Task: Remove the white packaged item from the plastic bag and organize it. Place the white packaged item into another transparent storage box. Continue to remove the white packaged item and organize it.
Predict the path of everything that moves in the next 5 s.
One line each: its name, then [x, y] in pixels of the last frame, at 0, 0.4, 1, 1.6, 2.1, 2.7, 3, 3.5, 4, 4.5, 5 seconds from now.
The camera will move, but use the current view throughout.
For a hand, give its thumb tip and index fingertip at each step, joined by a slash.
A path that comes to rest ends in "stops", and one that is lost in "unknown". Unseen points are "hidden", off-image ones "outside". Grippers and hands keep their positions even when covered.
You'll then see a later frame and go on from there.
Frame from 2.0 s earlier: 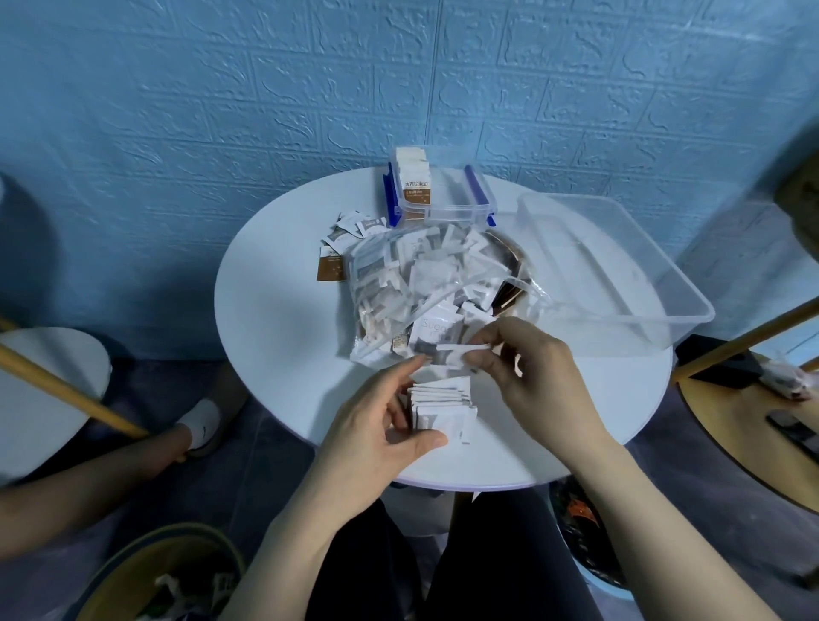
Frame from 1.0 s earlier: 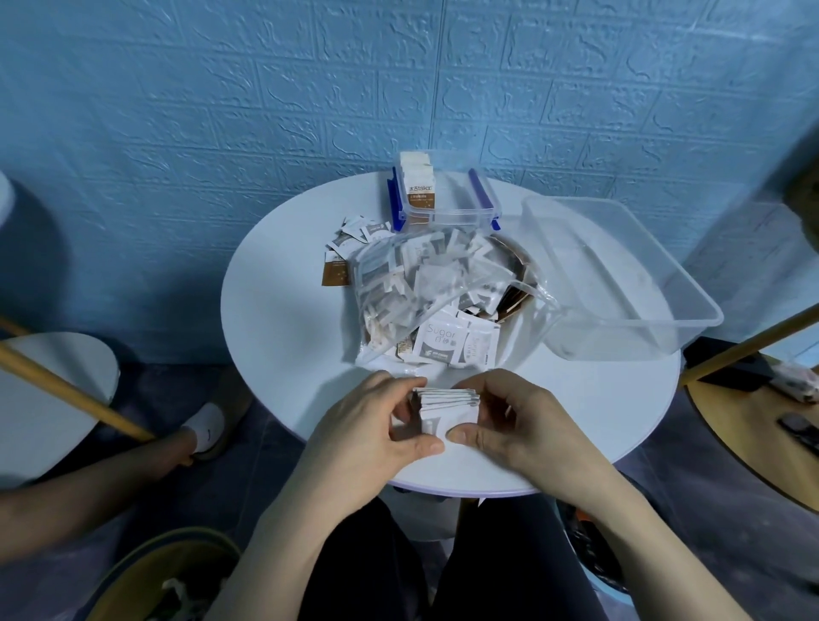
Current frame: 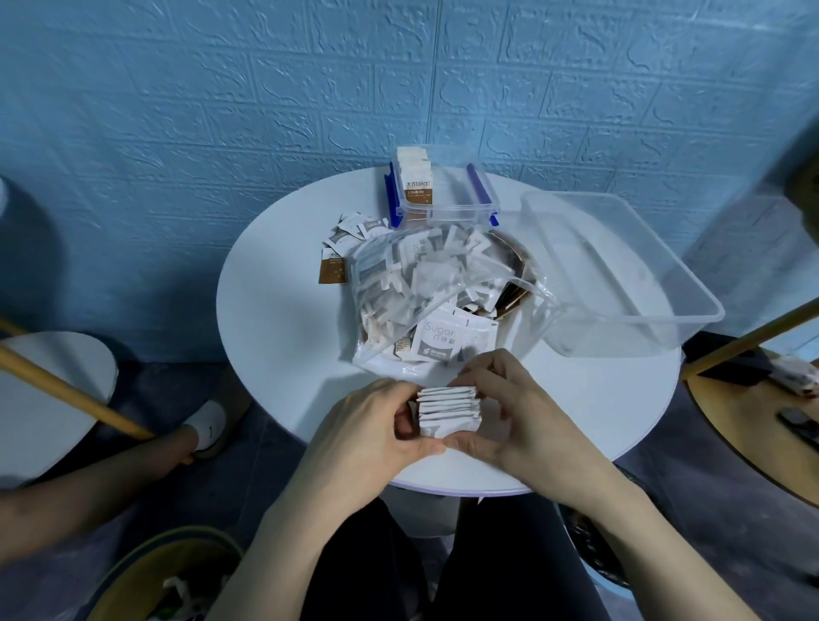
stack of white sugar packets: [449, 410] [463, 398] [617, 219] [544, 236] [558, 236] [550, 243] [546, 236] [544, 231] stops
left hand: [449, 443]/[441, 395] [462, 434]/[451, 388] [616, 364]/[612, 297] [578, 304]/[597, 329] [590, 301]/[604, 325] [586, 318]/[606, 323] [585, 319]/[606, 322] [573, 342]/[602, 328] [583, 325]/[608, 320] [601, 325]/[627, 306] [394, 342]/[407, 326]
right hand: [444, 440]/[446, 396] [455, 425]/[431, 364] [607, 245]/[607, 203] [530, 253]/[533, 230] [551, 252]/[552, 237] [541, 256]/[560, 246] [536, 249]/[554, 254] [550, 234]/[558, 258] [549, 235]/[566, 260] [540, 236]/[559, 242] [510, 352]/[504, 342]

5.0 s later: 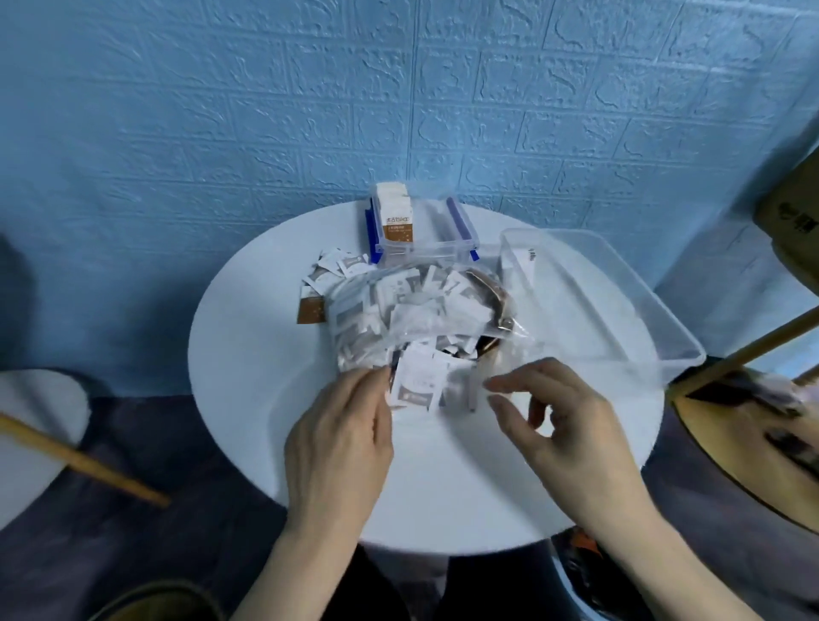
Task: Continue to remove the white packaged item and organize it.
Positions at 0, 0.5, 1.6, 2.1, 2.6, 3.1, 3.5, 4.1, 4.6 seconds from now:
stack of white sugar packets: hidden hidden hidden [390, 407] [398, 453] [398, 447] [394, 442] [404, 449] [402, 443]
left hand: [370, 392]/[384, 373] [406, 437]/[386, 398] [431, 443]/[403, 393] [388, 410]/[387, 403] [402, 456]/[396, 437] [396, 450]/[395, 431] [381, 432]/[395, 427] [404, 455]/[403, 426] [397, 449]/[397, 428]
right hand: [489, 401]/[482, 391] [423, 410]/[437, 358] [462, 388]/[473, 385] [476, 410]/[473, 400] [425, 435]/[425, 436] [464, 389]/[458, 382] [466, 420]/[467, 427] [435, 401]/[431, 367] [495, 421]/[503, 432]

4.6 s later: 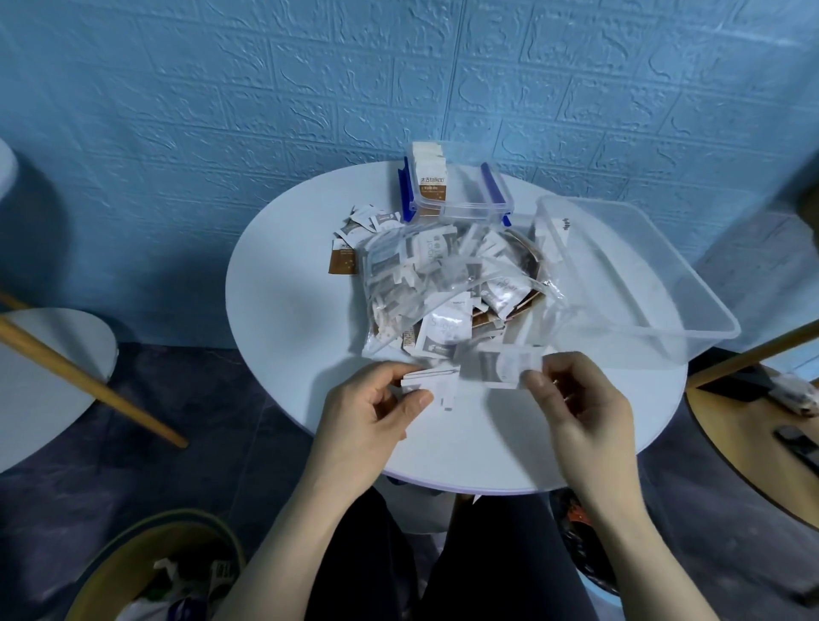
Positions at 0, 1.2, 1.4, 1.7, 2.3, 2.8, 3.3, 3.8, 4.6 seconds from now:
stack of white sugar packets: [431, 387] [430, 397] [431, 398] [431, 398] [438, 395] [437, 400] [438, 401] [446, 407] [618, 315]
left hand: [425, 393]/[428, 371] [429, 409]/[433, 379] [431, 410]/[436, 379] [430, 408]/[434, 380] [431, 411]/[432, 369] [435, 413]/[435, 379] [434, 415]/[427, 375] [436, 435]/[441, 385] [583, 341]/[567, 291]
right hand: [522, 375]/[531, 382] [526, 372]/[521, 374] [536, 379]/[520, 369] [487, 385]/[511, 358] [474, 369]/[448, 370] [458, 351]/[441, 328] [472, 382]/[464, 395] [449, 424]/[464, 409] [594, 344]/[607, 313]

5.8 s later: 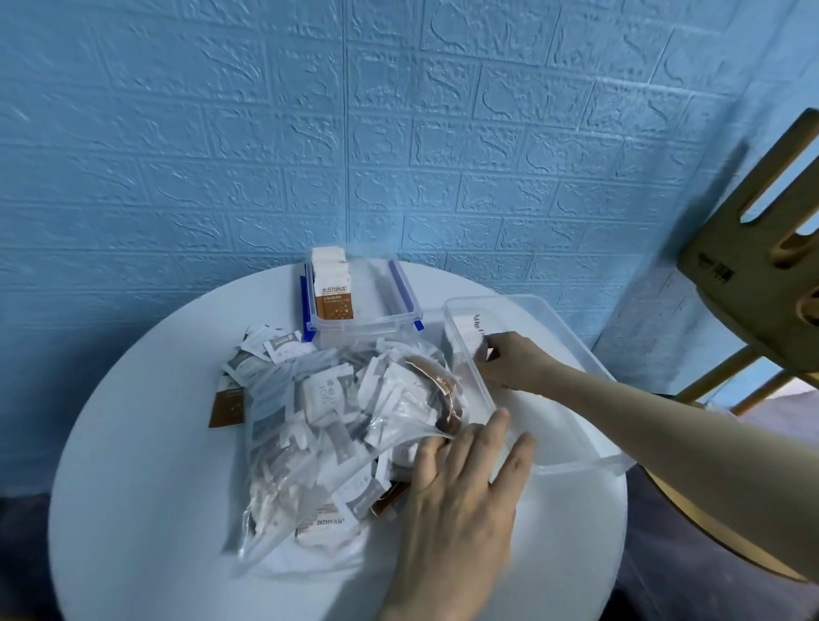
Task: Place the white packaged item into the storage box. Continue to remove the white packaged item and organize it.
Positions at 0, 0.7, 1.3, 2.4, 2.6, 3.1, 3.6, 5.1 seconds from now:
stack of white sugar packets: hidden hidden hidden [365, 596] [339, 602] [345, 620] outside [348, 603]
left hand: [500, 495]/[524, 450] [457, 529]/[480, 501] outside/[369, 547] [358, 608]/[348, 599] [324, 607]/[322, 579] outside/[328, 619] outside/[310, 587] [335, 617]/[326, 602]
right hand: [467, 365]/[486, 368] [498, 330]/[501, 306] [410, 530]/[399, 447] [398, 584]/[395, 592] [409, 563]/[406, 561] [380, 550]/[393, 481] [402, 539]/[399, 527] [384, 486]/[391, 457]

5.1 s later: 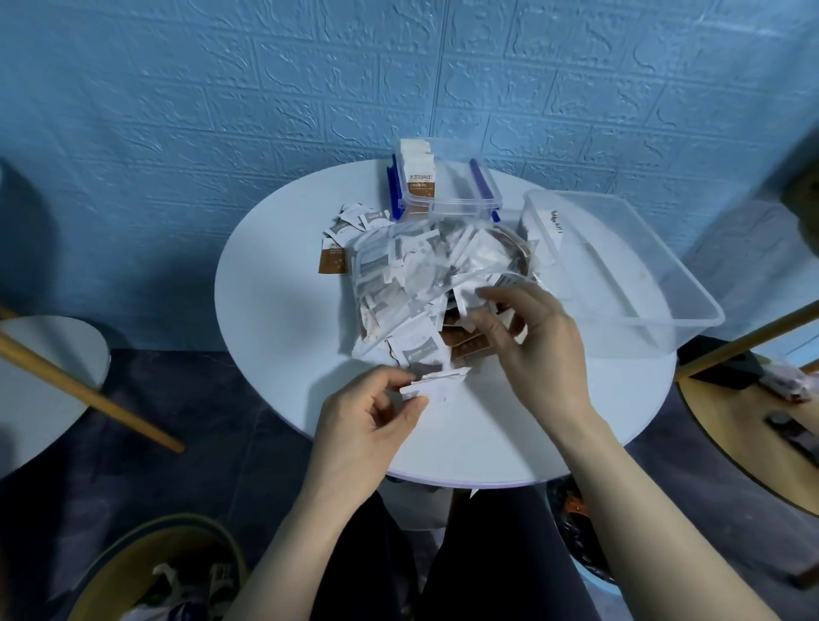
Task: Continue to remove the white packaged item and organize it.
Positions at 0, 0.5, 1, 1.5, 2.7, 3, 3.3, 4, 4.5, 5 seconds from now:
stack of white sugar packets: [435, 387] [438, 390] [444, 401] [443, 406] [418, 391] [425, 399] [377, 397] [381, 401] [381, 405] [466, 405]
left hand: [423, 398]/[421, 380] [428, 403]/[422, 382] [432, 412]/[425, 389] [438, 419]/[428, 383] [414, 406]/[411, 367] [414, 423]/[405, 386] [371, 415]/[365, 383] [380, 419]/[374, 387] [380, 420]/[380, 386] [464, 419]/[451, 392]
right hand: [470, 311]/[476, 294] [481, 327]/[477, 316] [497, 363]/[504, 365] [466, 400]/[465, 403] [457, 388]/[468, 392] [435, 425]/[429, 411] [418, 379]/[416, 344] [425, 373]/[440, 366] [450, 380]/[469, 389] [497, 395]/[489, 403]

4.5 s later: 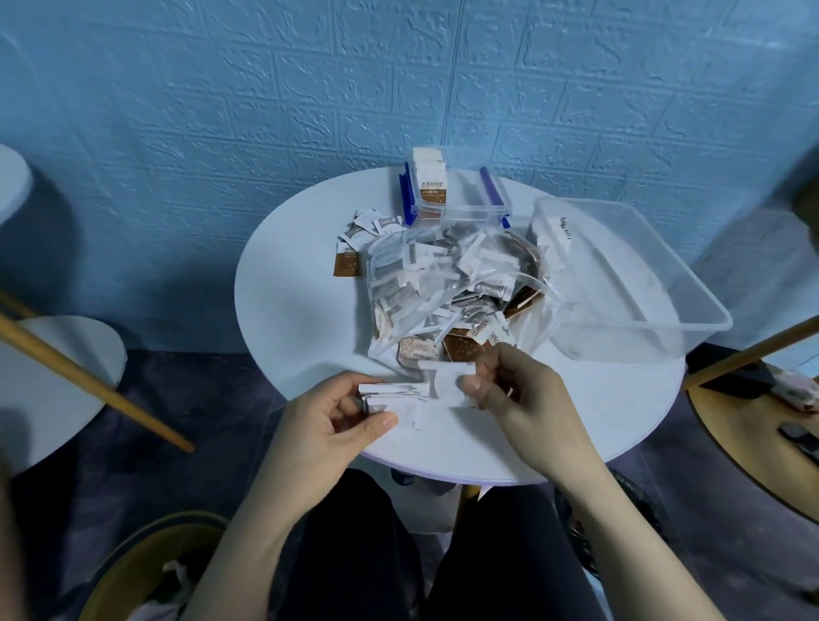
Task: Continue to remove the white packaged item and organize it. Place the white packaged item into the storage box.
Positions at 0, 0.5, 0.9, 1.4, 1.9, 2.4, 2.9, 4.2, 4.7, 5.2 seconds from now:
stack of white sugar packets: [394, 402] [475, 405] [487, 400] [488, 401] [586, 330] [568, 257] [565, 263] [561, 263] [567, 252] [567, 252]
left hand: [393, 417]/[394, 384] [475, 418]/[463, 392] [485, 421]/[485, 369] [474, 424]/[476, 389] [550, 361]/[539, 308] [576, 360]/[604, 311] [563, 367]/[605, 316] [557, 370]/[605, 314] [477, 346]/[497, 337] [467, 362]/[451, 322]
right hand: [461, 380]/[480, 388] [507, 394]/[500, 402] [488, 419]/[484, 386] [484, 419]/[485, 387] [572, 353]/[571, 322] [563, 266]/[557, 250] [558, 275]/[585, 235] [557, 276]/[567, 273] [585, 281]/[578, 273] [482, 372]/[496, 309]

